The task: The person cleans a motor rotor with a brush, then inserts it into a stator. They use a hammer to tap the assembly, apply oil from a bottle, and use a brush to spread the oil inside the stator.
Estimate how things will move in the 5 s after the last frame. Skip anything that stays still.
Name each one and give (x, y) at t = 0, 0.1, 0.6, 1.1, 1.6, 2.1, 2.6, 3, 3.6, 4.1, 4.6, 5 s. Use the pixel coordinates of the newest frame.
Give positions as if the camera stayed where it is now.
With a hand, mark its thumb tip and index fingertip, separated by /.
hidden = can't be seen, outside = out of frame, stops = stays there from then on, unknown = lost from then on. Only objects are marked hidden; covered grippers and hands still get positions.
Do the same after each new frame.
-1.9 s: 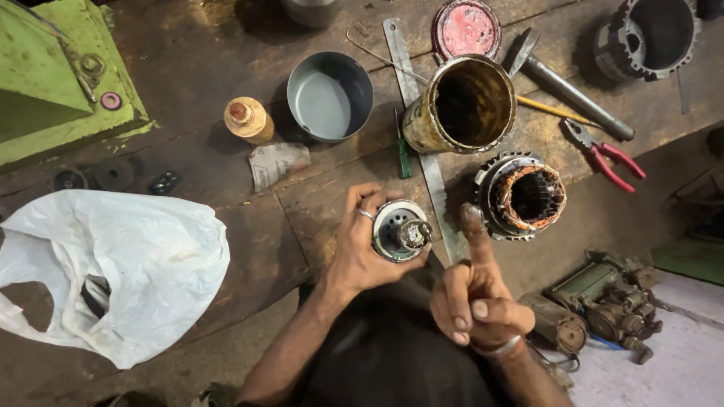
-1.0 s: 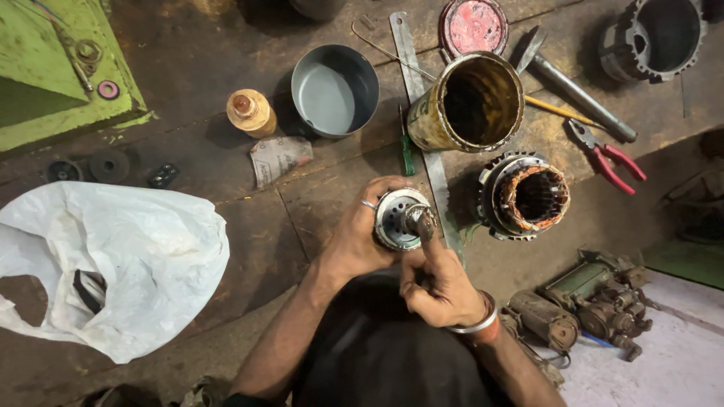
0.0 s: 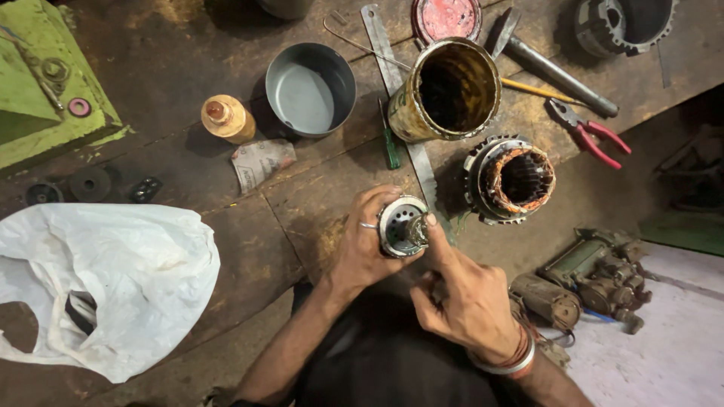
metal motor rotor with shaft: (405, 226) (403, 227) (397, 230) (386, 225) (390, 231) (382, 227) (384, 228) (386, 229) (385, 229) (385, 226) (381, 240) (377, 238)
left hand: (422, 248)/(394, 194) (420, 248)/(391, 194) (419, 249)/(385, 197) (404, 254)/(369, 179) (409, 254)/(386, 193) (412, 247)/(379, 189) (417, 235)/(371, 193) (412, 244)/(373, 197) (413, 242)/(372, 196) (417, 245)/(379, 191) (401, 265)/(389, 198) (391, 267)/(394, 212)
right hand: (423, 282)/(434, 214) (426, 284)/(430, 215) (422, 280)/(421, 216) (460, 268)/(486, 179) (437, 298)/(424, 217) (412, 285)/(398, 228) (425, 299)/(425, 230) (411, 288)/(404, 225) (403, 282)/(400, 229) (441, 240)/(405, 215) (467, 240)/(443, 198) (455, 293)/(425, 240)

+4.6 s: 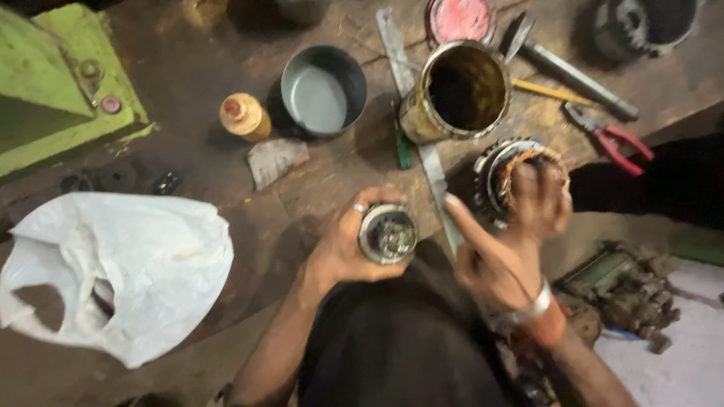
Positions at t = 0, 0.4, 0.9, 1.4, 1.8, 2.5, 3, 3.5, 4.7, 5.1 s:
metal motor rotor with shaft: (387, 234) (383, 232) (386, 233) (388, 231) (388, 233) (376, 223) (381, 232) (384, 232) (390, 234) (390, 243)
left hand: (406, 260)/(396, 192) (395, 262)/(399, 207) (395, 263)/(398, 195) (390, 264)/(407, 201) (385, 273)/(409, 207) (380, 264)/(368, 171) (400, 261)/(391, 193) (402, 263)/(398, 195) (403, 270)/(406, 200) (404, 272)/(394, 180)
right hand: (473, 237)/(448, 193) (457, 288)/(427, 232) (431, 272)/(399, 222) (438, 280)/(417, 227) (424, 266)/(398, 230) (469, 282)/(429, 195) (464, 301)/(400, 221) (433, 298)/(402, 225) (426, 242)/(404, 216) (457, 285)/(417, 224)

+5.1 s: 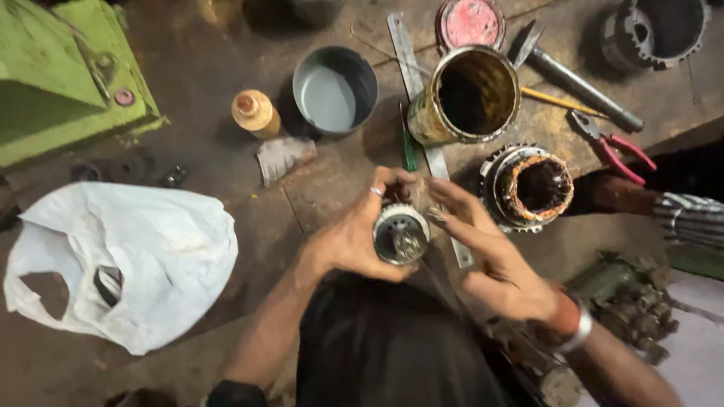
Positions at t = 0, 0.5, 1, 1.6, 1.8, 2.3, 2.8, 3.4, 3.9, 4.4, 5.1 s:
metal motor rotor with shaft: (400, 235) (392, 215) (395, 212) (397, 218) (398, 215) (396, 219) (395, 219) (396, 220) (402, 223) (402, 220) (400, 213)
open yellow grease can: (466, 96) (466, 96) (466, 96) (466, 96) (466, 96) (466, 96) (472, 88) (493, 77) (493, 80) (493, 80) (491, 86)
left hand: (413, 265)/(408, 172) (413, 255)/(409, 166) (409, 248)/(414, 165) (404, 253)/(418, 152) (404, 259)/(419, 147) (407, 252)/(408, 143) (406, 252)/(407, 145) (406, 254)/(413, 150) (406, 262)/(415, 149) (406, 258)/(424, 149) (422, 247)/(416, 159)
right hand: (466, 280)/(432, 216) (442, 261)/(406, 215) (463, 197)/(430, 171) (453, 198)/(430, 166) (441, 237)/(408, 224) (477, 195)/(446, 156) (471, 147)/(474, 115) (474, 143)/(486, 143) (426, 275)/(432, 212) (424, 265)/(411, 213) (497, 143)/(495, 135)

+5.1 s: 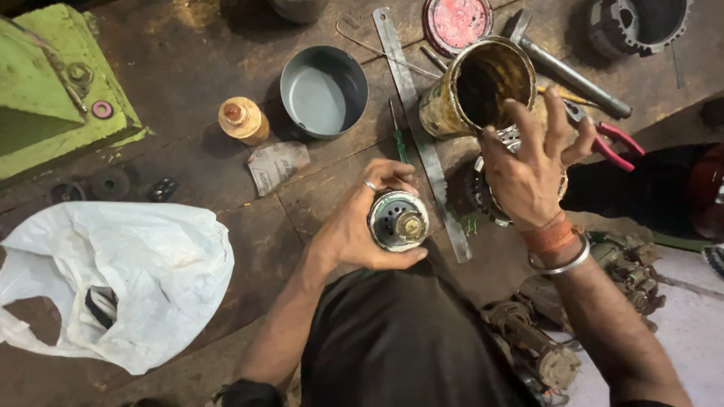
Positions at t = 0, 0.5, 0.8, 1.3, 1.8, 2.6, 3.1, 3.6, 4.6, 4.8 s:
metal motor rotor with shaft: (398, 222) (396, 219) (399, 219) (392, 218) (404, 225) (401, 221) (414, 219) (405, 227) stops
left hand: (422, 254)/(410, 168) (417, 253)/(406, 167) (414, 257)/(412, 168) (403, 252)/(405, 168) (415, 262)/(424, 179) (405, 258)/(417, 190) (423, 250)/(421, 183) (400, 260)/(420, 195) (390, 261)/(418, 202) (393, 260)/(420, 198)
right hand: (488, 144)/(486, 136) (432, 273)/(428, 209) (429, 265)/(422, 204) (453, 254)/(443, 207) (442, 234)/(421, 211) (428, 265)/(423, 206) (444, 276)/(452, 220) (479, 284)/(439, 219) (457, 278)/(449, 215) (470, 278)/(440, 210)

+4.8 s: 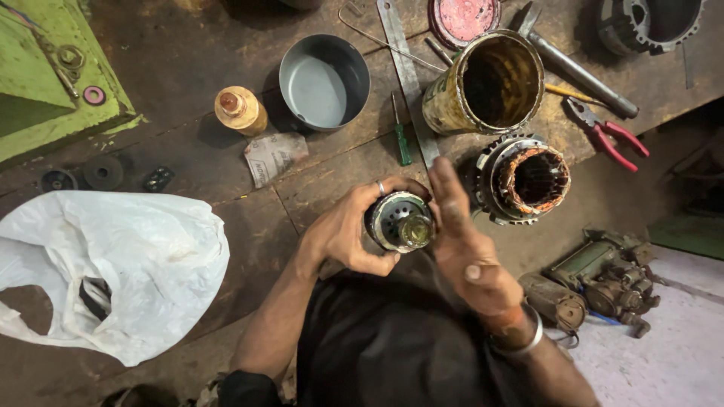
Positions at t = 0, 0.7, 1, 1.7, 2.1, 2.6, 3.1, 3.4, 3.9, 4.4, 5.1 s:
metal motor rotor with shaft: (402, 222) (402, 222) (397, 221) (409, 225) (402, 222) (394, 219) (391, 212) (393, 215) (354, 203) (366, 206) (386, 191)
left hand: (392, 257)/(423, 194) (395, 258)/(427, 197) (385, 255)/(421, 194) (400, 259)/(433, 200) (393, 258)/(432, 200) (388, 249)/(413, 186) (411, 243)/(414, 181) (413, 236)/(405, 177) (371, 221)/(372, 174) (382, 237)/(370, 168) (408, 225)/(402, 132)
right hand: (472, 278)/(443, 208) (445, 277)/(421, 217) (425, 273)/(427, 223) (456, 242)/(449, 190) (440, 257)/(420, 210) (481, 142)/(495, 96) (487, 140)/(495, 130) (479, 181)/(523, 157) (488, 246)/(530, 212) (540, 279)/(502, 215) (456, 164)/(509, 88)

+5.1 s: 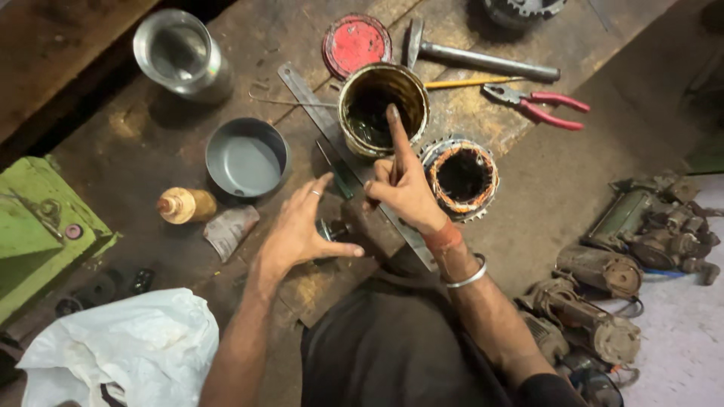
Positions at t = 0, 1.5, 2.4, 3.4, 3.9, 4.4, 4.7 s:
metal motor rotor with shaft: (327, 231) (315, 222) (549, 198) (473, 169) (457, 165) (448, 164) (448, 165)
left hand: (356, 254)/(326, 173) (326, 241)/(306, 199) (529, 186)/(551, 184) (488, 213)/(413, 163) (487, 211)/(414, 163) (493, 213)/(418, 163) (491, 214)/(419, 164)
right hand: (370, 190)/(395, 108) (419, 292)/(443, 235) (719, 356)/(718, 339) outside/(616, 142) (633, 159)/(543, 129) (587, 154)/(504, 144) (570, 170)/(497, 155)

